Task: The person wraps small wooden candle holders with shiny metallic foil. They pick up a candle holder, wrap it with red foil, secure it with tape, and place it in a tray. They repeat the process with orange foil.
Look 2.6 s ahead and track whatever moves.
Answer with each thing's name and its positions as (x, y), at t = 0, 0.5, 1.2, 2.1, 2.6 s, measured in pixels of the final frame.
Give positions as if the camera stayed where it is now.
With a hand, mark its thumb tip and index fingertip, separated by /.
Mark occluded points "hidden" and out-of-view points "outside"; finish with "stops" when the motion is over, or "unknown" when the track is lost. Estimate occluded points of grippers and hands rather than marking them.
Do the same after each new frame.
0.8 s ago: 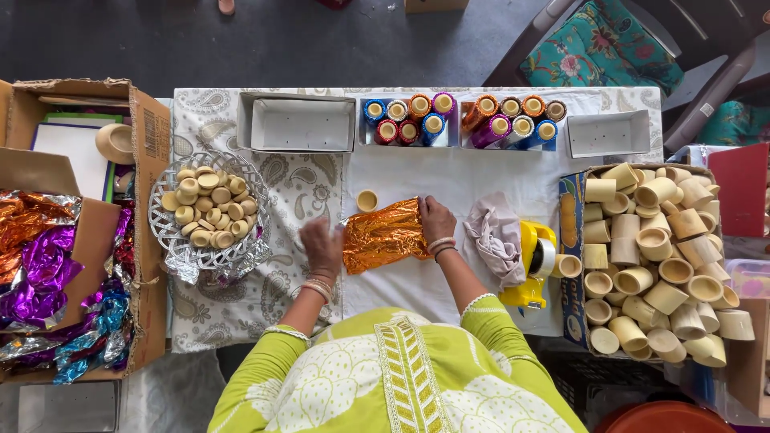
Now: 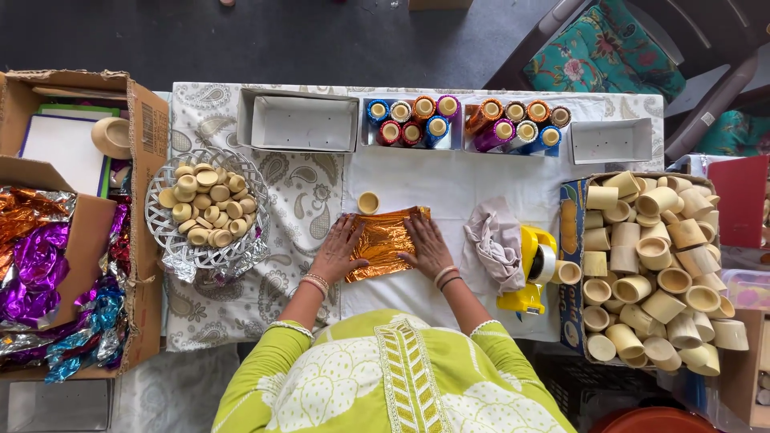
orange metallic foil sheet with silver back: (385, 243) (381, 244) (380, 249) (416, 217) (398, 222)
cylindrical wooden candle holder: (368, 203) (368, 203) (378, 194) (490, 217) (403, 233)
left hand: (368, 264)/(361, 221) (364, 264)/(354, 217) (348, 227)/(345, 220) (381, 267)/(385, 263) (364, 250)/(365, 250)
right hand: (397, 253)/(405, 218) (405, 236)/(401, 220) (372, 207)/(378, 180) (506, 212)/(490, 197) (395, 243)/(409, 223)

